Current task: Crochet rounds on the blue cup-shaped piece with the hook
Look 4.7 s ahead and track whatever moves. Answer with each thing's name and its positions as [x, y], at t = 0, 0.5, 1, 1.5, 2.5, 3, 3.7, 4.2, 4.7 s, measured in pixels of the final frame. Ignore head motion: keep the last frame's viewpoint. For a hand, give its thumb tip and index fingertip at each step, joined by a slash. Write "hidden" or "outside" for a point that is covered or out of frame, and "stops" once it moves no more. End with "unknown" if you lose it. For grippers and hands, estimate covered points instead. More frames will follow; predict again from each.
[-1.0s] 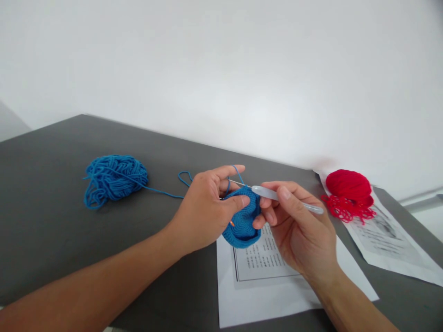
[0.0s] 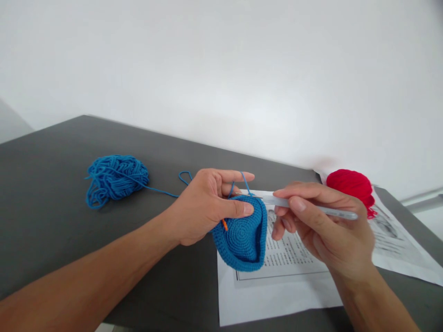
blue cup-shaped crochet piece: [242, 233] [238, 231] [239, 225] [237, 213] [242, 215] [236, 209] [230, 207] [226, 212] [225, 213]
grey-handled crochet hook: [298, 205] [309, 209] [306, 210] [284, 216] [277, 204] [268, 213] [280, 213] [299, 220] [307, 211]
left hand: [270, 213]/[257, 178] [266, 213]/[254, 178] [259, 205]/[250, 172] [247, 193]/[237, 164] [258, 187]/[247, 168] [265, 181]/[250, 159] [255, 180]/[240, 155] [245, 189]/[247, 165] [243, 190]/[254, 171]
right hand: [288, 201]/[279, 194] [296, 206]/[287, 198] [291, 207]/[284, 196] [268, 212]/[257, 197] [271, 201]/[263, 191] [258, 218]/[251, 203] [271, 214]/[261, 205] [282, 221]/[273, 206] [295, 207]/[289, 195]

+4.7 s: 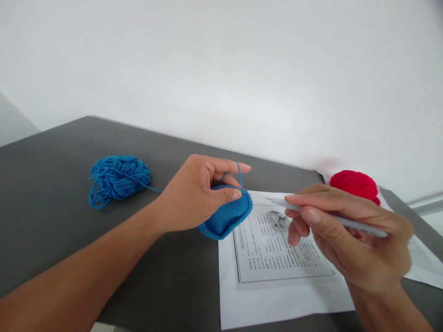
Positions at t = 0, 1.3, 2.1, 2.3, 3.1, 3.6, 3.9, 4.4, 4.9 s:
blue cup-shaped crochet piece: [226, 214] [233, 210] [218, 218] [217, 220] [213, 229] [220, 224] [237, 222] [241, 223] [240, 229]
grey-handled crochet hook: [311, 214] [273, 220] [301, 216] [306, 220] [309, 222] [290, 198] [278, 195] [283, 194] [287, 199]
left hand: [245, 191]/[256, 171] [256, 183]/[255, 162] [243, 194]/[247, 186] [243, 199]/[240, 200] [241, 210]/[246, 208] [248, 201]/[244, 200] [267, 203]/[253, 197] [275, 204]/[260, 199] [268, 207]/[258, 183]
right hand: [299, 209]/[293, 196] [258, 222]/[256, 198] [284, 223]/[281, 203] [289, 225]/[282, 206] [290, 231]/[283, 213] [294, 192]/[282, 191] [280, 191]/[272, 187] [290, 190]/[283, 184] [292, 200]/[284, 190]

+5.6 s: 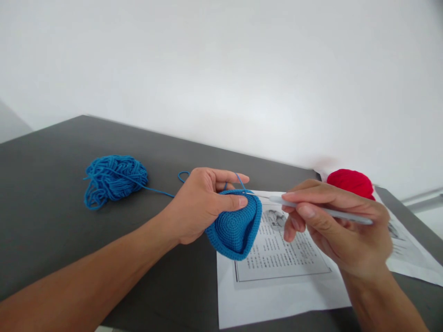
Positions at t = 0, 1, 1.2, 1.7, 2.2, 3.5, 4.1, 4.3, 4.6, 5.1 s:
blue cup-shaped crochet piece: [235, 226] [238, 212] [237, 209] [244, 220] [237, 211] [233, 206] [222, 204] [220, 206] [223, 208] [233, 215]
grey-handled crochet hook: [306, 207] [296, 213] [284, 213] [287, 207] [274, 217] [283, 213] [274, 221] [285, 220] [295, 200] [275, 205]
left hand: [255, 203]/[253, 181] [245, 189]/[244, 168] [242, 186]/[241, 166] [262, 196]/[257, 171] [261, 185]/[249, 163] [260, 178]/[245, 159] [235, 183]/[240, 172] [233, 184]/[240, 177] [237, 187]/[242, 179] [245, 190]/[249, 174]
right hand: [296, 209]/[289, 197] [277, 211]/[270, 197] [268, 211]/[261, 198] [277, 207]/[275, 193] [262, 218]/[258, 196] [266, 218]/[268, 199] [272, 227]/[255, 211] [277, 220]/[262, 212] [290, 196]/[280, 189] [270, 199]/[260, 189]

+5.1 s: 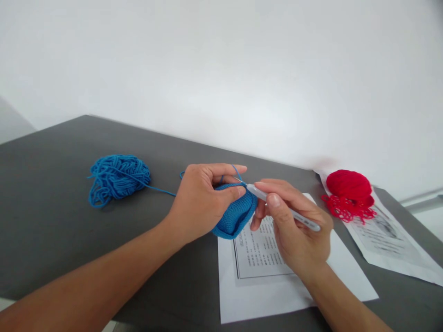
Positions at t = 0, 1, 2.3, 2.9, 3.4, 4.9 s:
blue cup-shaped crochet piece: [234, 213] [234, 216] [219, 213] [216, 214] [230, 217] [235, 222]
grey-handled crochet hook: [274, 203] [269, 222] [304, 213] [308, 214] [271, 192] [300, 202]
left hand: [246, 189]/[249, 174] [265, 184]/[250, 158] [247, 191]/[249, 172] [243, 196]/[249, 180] [254, 192]/[252, 175] [259, 197]/[249, 172]
right hand: [270, 197]/[260, 187] [256, 219]/[253, 196] [288, 217]/[288, 196] [295, 219]/[290, 199] [280, 186]/[271, 183] [295, 203]/[288, 191]

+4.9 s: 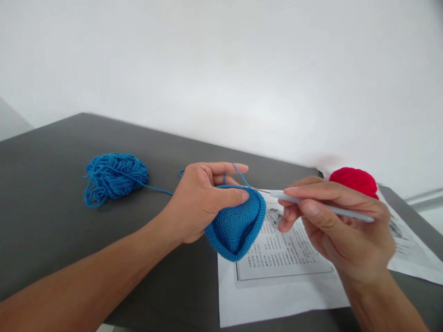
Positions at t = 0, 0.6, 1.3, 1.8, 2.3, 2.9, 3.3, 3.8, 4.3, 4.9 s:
blue cup-shaped crochet piece: [236, 223] [235, 216] [236, 211] [241, 217] [237, 210] [236, 207] [234, 210] [229, 206] [222, 204] [232, 207]
grey-handled crochet hook: [306, 203] [309, 205] [299, 211] [288, 202] [275, 219] [281, 218] [280, 228] [289, 218] [289, 222] [280, 191]
left hand: [262, 197]/[250, 171] [252, 190]/[245, 164] [245, 185]/[242, 160] [256, 188]/[248, 159] [262, 179]/[247, 157] [262, 179]/[249, 150] [259, 180]/[258, 153] [255, 175]/[248, 149] [243, 182]/[247, 159] [248, 184]/[250, 159]
right hand: [300, 204]/[293, 191] [294, 206]/[295, 190] [275, 209]/[276, 191] [280, 198]/[275, 187] [261, 219]/[255, 202] [265, 220]/[261, 204] [271, 228]/[259, 218] [273, 219]/[269, 203] [279, 220]/[267, 217] [290, 183]/[279, 187]

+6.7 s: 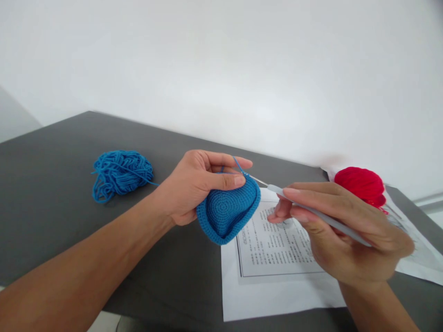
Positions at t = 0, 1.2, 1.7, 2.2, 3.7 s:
blue cup-shaped crochet piece: [228, 208] [217, 215] [222, 216] [240, 216] [240, 223]
grey-handled crochet hook: [305, 207] [312, 218] [306, 194] [284, 188] [311, 198]
left hand: [252, 181]/[253, 167] [248, 197]/[245, 195] [252, 196]/[249, 192] [271, 194]/[256, 189] [269, 200]/[261, 171]
right hand: [288, 211]/[289, 190] [295, 225]/[289, 203] [310, 190]/[298, 189] [292, 184]/[285, 179] [310, 198]/[300, 186]

